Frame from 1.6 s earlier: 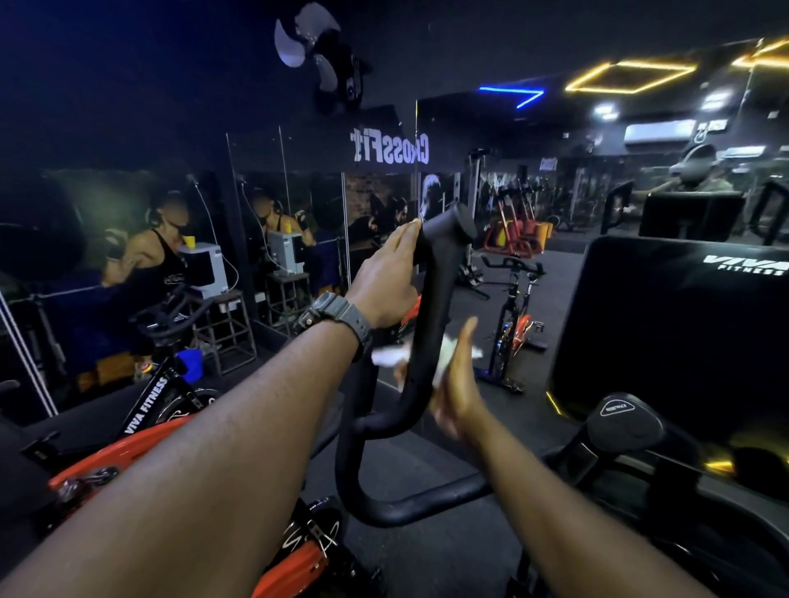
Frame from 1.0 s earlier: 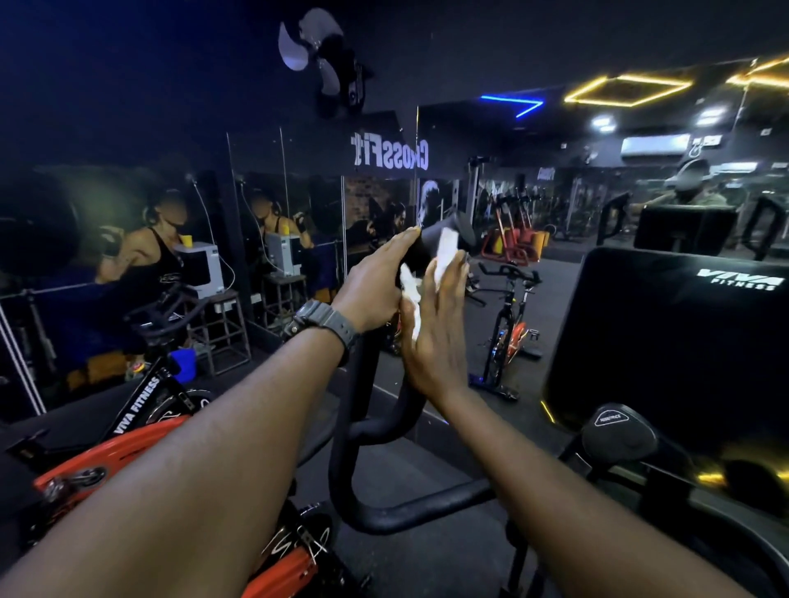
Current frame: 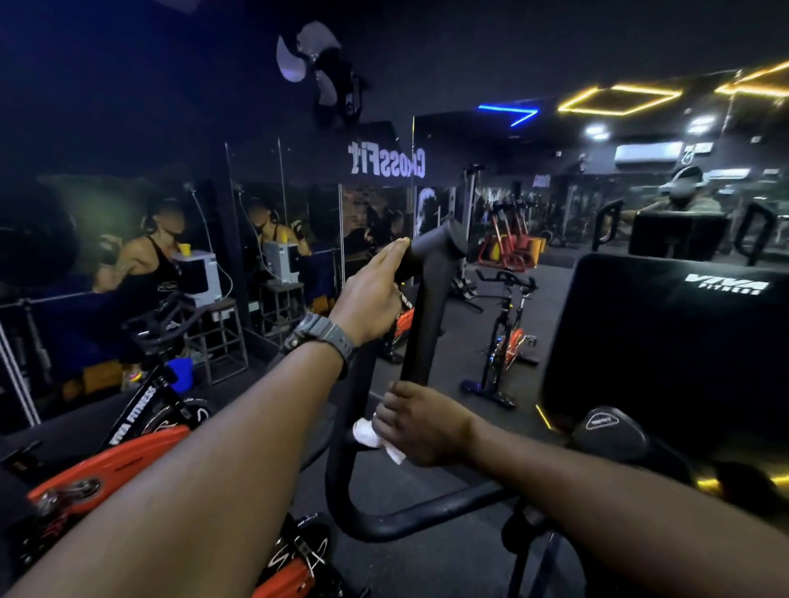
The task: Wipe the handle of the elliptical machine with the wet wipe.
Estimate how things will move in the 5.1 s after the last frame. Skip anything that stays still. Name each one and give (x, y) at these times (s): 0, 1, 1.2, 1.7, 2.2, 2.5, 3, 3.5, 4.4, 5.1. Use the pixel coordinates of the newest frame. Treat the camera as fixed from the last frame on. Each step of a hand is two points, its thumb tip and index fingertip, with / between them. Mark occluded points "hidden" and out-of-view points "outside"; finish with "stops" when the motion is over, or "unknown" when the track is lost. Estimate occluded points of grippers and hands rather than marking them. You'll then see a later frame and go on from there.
white wet wipe: (374, 439) (411, 237) (394, 255) (396, 255) (449, 231) (430, 235) (457, 225) (350, 291) (357, 322) (359, 382)
left hand: (389, 283)/(407, 235) (370, 267)/(379, 258) (341, 278)/(360, 288) (365, 334)/(353, 313) (366, 337)/(356, 328) (364, 338)/(356, 339) (365, 320)/(361, 299) (311, 311)/(345, 334) (319, 304)/(359, 330) (318, 319)/(356, 349)
right hand: (403, 420)/(413, 414) (406, 241)/(423, 224) (386, 247)/(418, 250) (391, 281)/(396, 238) (390, 243)/(393, 254) (374, 255)/(381, 264) (390, 243)/(399, 258) (354, 289)/(370, 293) (363, 331)/(387, 319) (333, 425)/(355, 382)

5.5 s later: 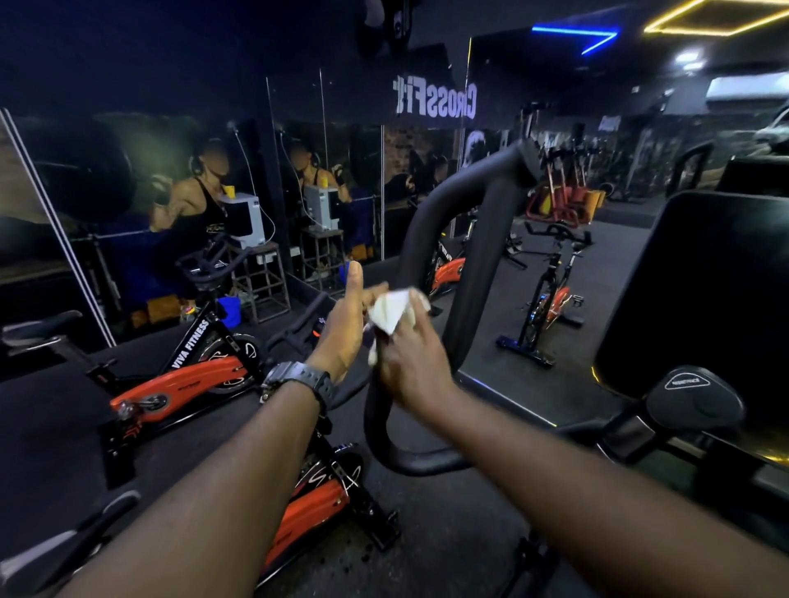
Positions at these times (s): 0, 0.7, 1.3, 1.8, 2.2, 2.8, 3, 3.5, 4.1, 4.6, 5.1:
white wet wipe: (393, 312) (385, 313) (398, 377) (484, 327) (433, 389) (459, 371) (460, 368) (441, 352) (428, 365) (415, 396) (375, 424)
left hand: (356, 257)/(393, 279) (342, 299)/(384, 321) (376, 319)/(392, 327) (410, 300)/(403, 304) (413, 319)/(397, 311) (414, 321)/(396, 307) (413, 320)/(395, 307) (415, 327)/(396, 313) (413, 341)/(409, 335) (383, 355)/(396, 354) (365, 379)/(394, 414)
right hand: (379, 356)/(384, 334) (396, 363)/(390, 328) (398, 436)/(391, 388) (415, 368)/(468, 313) (446, 364)/(421, 357) (443, 384)/(453, 348) (452, 378)/(462, 356) (414, 344)/(426, 343) (400, 350)/(427, 342) (402, 368)/(424, 368) (348, 434)/(364, 421)

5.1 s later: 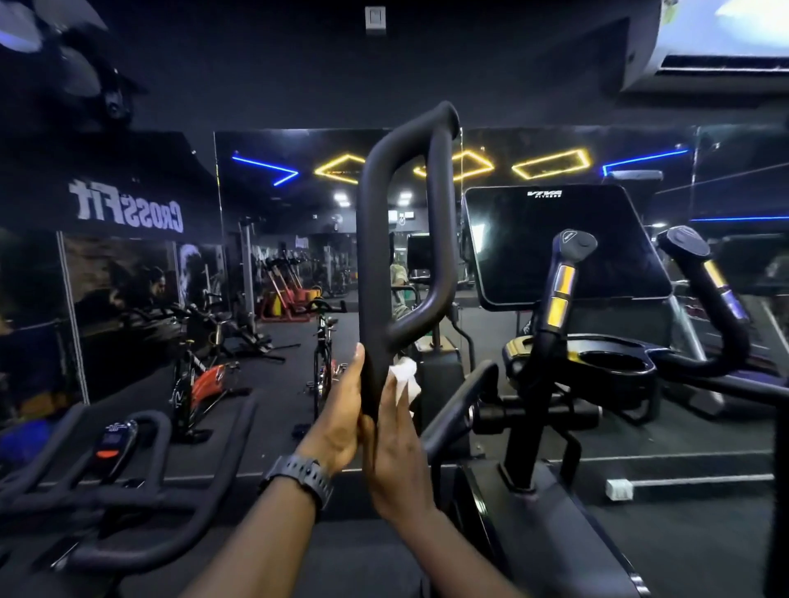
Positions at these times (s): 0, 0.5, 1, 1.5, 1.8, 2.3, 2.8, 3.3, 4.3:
white wet wipe: (404, 377) (414, 436) (419, 434) (411, 434) (434, 410) (440, 420) (454, 407) (464, 395) (463, 393)
left hand: (359, 346)/(405, 371) (360, 368)/(403, 387) (392, 399)/(402, 394) (407, 433)/(419, 420) (414, 434)/(419, 421) (420, 460)/(419, 463) (444, 468)/(440, 443) (450, 445)/(444, 407) (483, 423)/(458, 404)
right hand: (363, 426)/(393, 379) (373, 454)/(395, 405) (409, 430)/(401, 448) (401, 434)/(389, 440) (427, 416)/(414, 426) (425, 434)/(412, 448) (434, 416)/(426, 432) (465, 383)/(459, 397) (447, 424)/(435, 411)

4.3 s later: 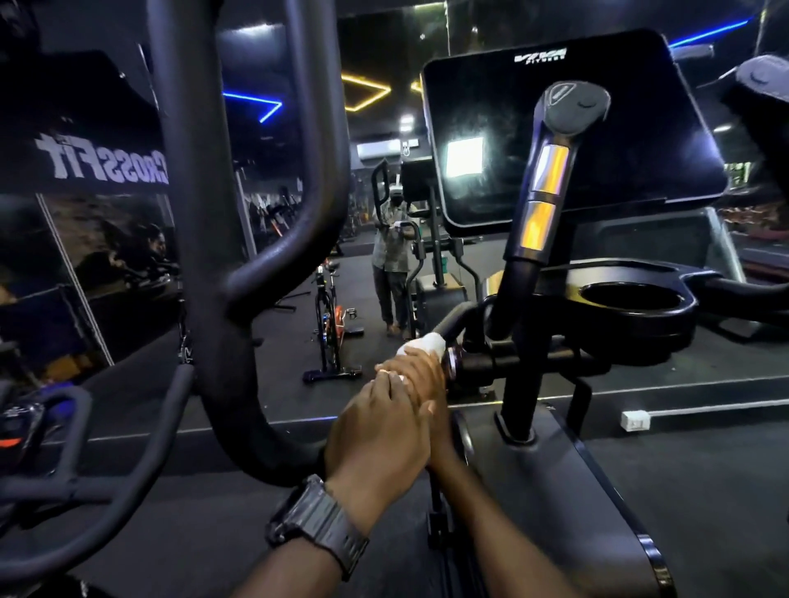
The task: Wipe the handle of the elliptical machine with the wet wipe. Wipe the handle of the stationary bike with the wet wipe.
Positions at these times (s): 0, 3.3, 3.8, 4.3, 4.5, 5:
white wet wipe: (423, 349) hidden outside (132, 470) (159, 449) (134, 466)
left hand: (431, 398)/(402, 370) (49, 460)/(182, 462) outside outside outside/(40, 460) (78, 442)/(107, 455)

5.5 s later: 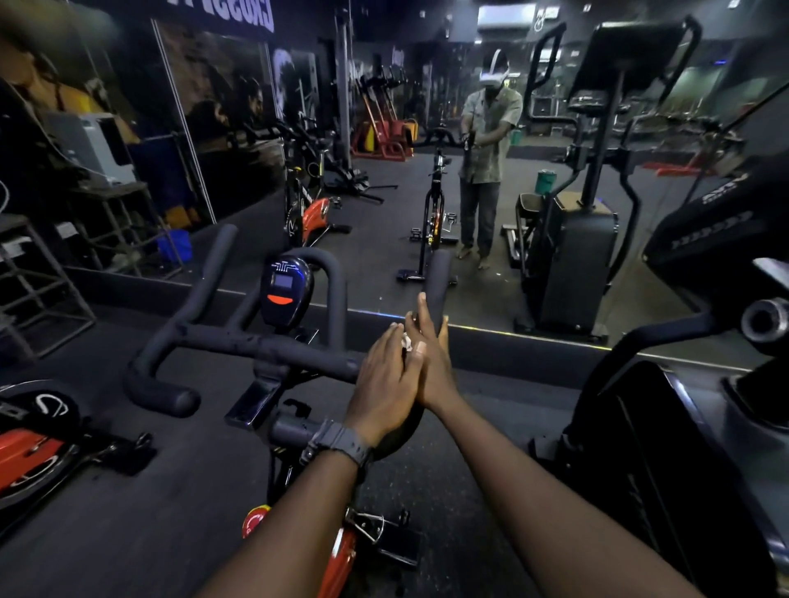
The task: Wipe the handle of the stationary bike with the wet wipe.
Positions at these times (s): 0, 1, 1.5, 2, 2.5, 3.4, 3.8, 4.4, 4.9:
white wet wipe: (407, 342) (399, 448) (404, 451) (420, 296) (421, 281) (412, 351) (417, 347) (442, 262) (448, 320)
left hand: (417, 344)/(401, 322) (395, 338)/(408, 329) (409, 339)/(414, 330) (416, 352)/(420, 334) (418, 359)/(415, 333) (397, 359)/(398, 319) (398, 361)/(404, 321) (420, 347)/(417, 324) (418, 351)/(418, 324)
right hand: (395, 340)/(407, 313) (414, 456)/(399, 404) (412, 464)/(403, 413) (427, 297)/(416, 285) (426, 290)/(428, 286) (427, 339)/(418, 335) (440, 330)/(426, 327) (456, 280)/(447, 274) (437, 327)/(430, 331)

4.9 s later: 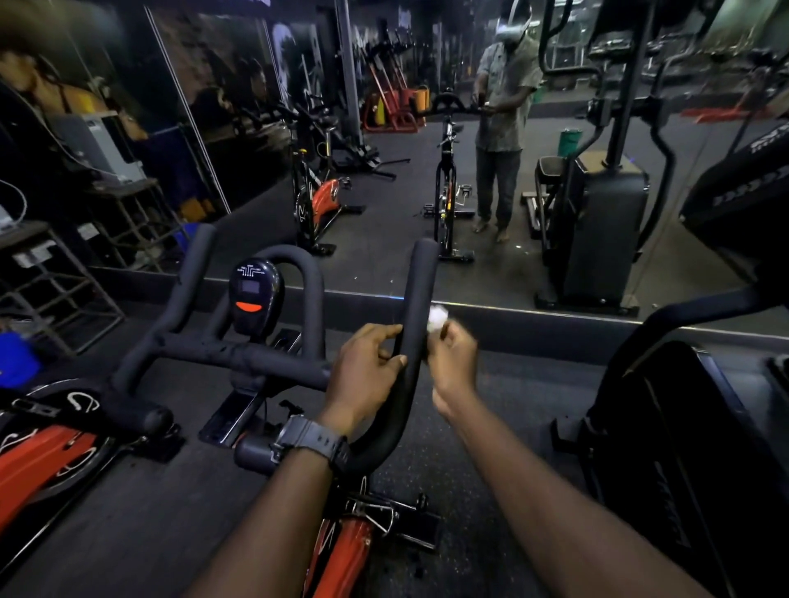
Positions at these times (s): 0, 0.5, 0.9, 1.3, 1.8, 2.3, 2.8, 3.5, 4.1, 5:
white wet wipe: (436, 318) (406, 394) (375, 470) (349, 485) (366, 478) (324, 484) (249, 475) (283, 465) (317, 454) (356, 406)
left hand: (400, 355)/(401, 325) (384, 379)/(395, 352) (362, 414)/(377, 397) (342, 441)/(348, 437) (328, 455)/(331, 452) (259, 448)/(259, 432) (247, 448)/(243, 428) (244, 445)/(270, 427) (225, 431)/(252, 412) (321, 401)/(331, 375)
right hand: (424, 326)/(416, 331) (389, 423)/(383, 407) (367, 474)/(362, 453) (346, 487)/(345, 464) (348, 489)/(350, 465) (288, 486)/(292, 462) (238, 483)/(239, 457) (259, 493)/(258, 481) (299, 449)/(313, 446) (374, 413)/(377, 410)

